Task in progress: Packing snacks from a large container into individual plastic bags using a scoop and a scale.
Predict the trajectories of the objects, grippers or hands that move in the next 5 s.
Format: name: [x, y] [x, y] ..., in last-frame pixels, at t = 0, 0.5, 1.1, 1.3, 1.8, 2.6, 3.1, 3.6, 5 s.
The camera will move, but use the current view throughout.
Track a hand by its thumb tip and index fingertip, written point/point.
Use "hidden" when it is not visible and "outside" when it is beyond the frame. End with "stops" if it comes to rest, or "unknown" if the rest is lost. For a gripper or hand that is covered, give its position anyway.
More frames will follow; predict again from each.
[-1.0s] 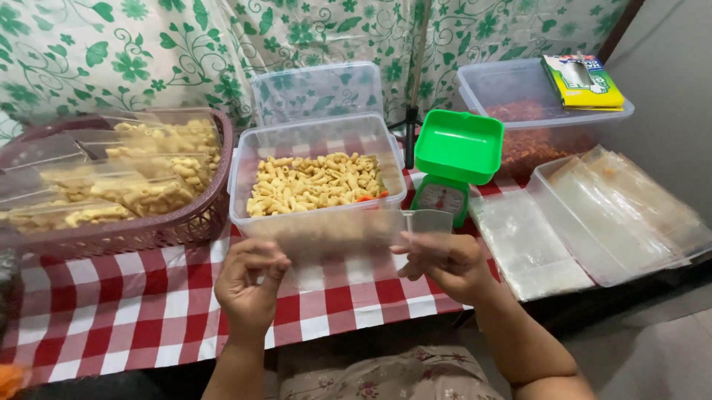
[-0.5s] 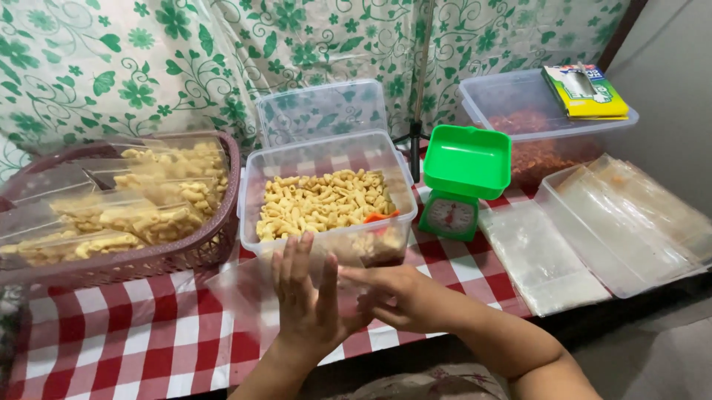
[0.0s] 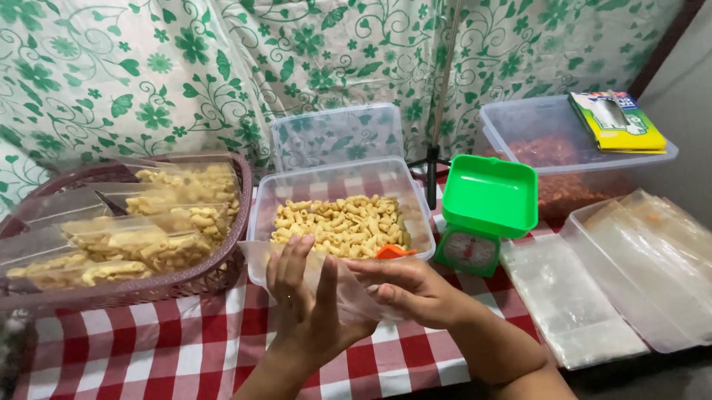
clear empty plastic bag: [317, 283] [349, 241] [336, 232] [333, 237] [346, 215] [335, 220] [353, 212] [358, 218] [361, 214]
left hand: [388, 301]/[328, 264] [412, 282]/[378, 227] [395, 258]/[381, 233] [397, 267]/[374, 235] [359, 227]/[345, 210] [384, 243]/[381, 222] [288, 222]/[261, 194] [279, 212]/[285, 206] [297, 210]/[291, 210]
right hand: [382, 293]/[350, 265] [417, 249]/[381, 236] [389, 254]/[390, 228] [394, 239]/[392, 215] [398, 222]/[403, 207] [376, 257]/[377, 206] [404, 252]/[403, 193] [401, 256]/[398, 196] [405, 251]/[401, 190]

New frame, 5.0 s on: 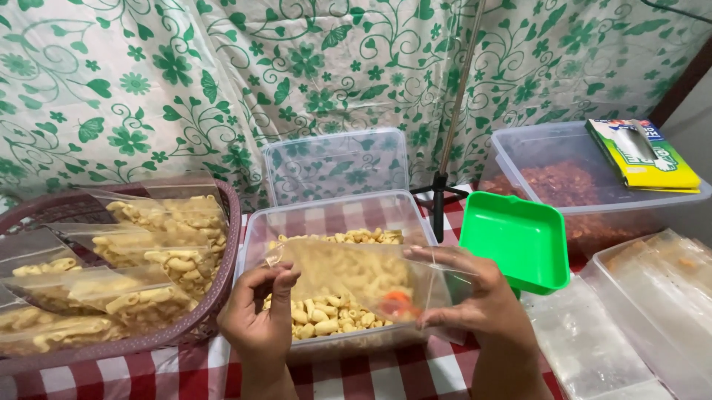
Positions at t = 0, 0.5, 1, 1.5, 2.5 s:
clear empty plastic bag: [367, 280] [380, 286] [371, 291] [370, 285] [379, 268]
left hand: [290, 275]/[283, 273] [287, 278]/[289, 282] [272, 276]/[279, 275] [258, 283]/[263, 275] [300, 268]/[302, 274]
right hand: [420, 329]/[415, 252] [438, 326]/[430, 251] [426, 342]/[415, 259] [425, 331]/[421, 255] [440, 318]/[439, 235]

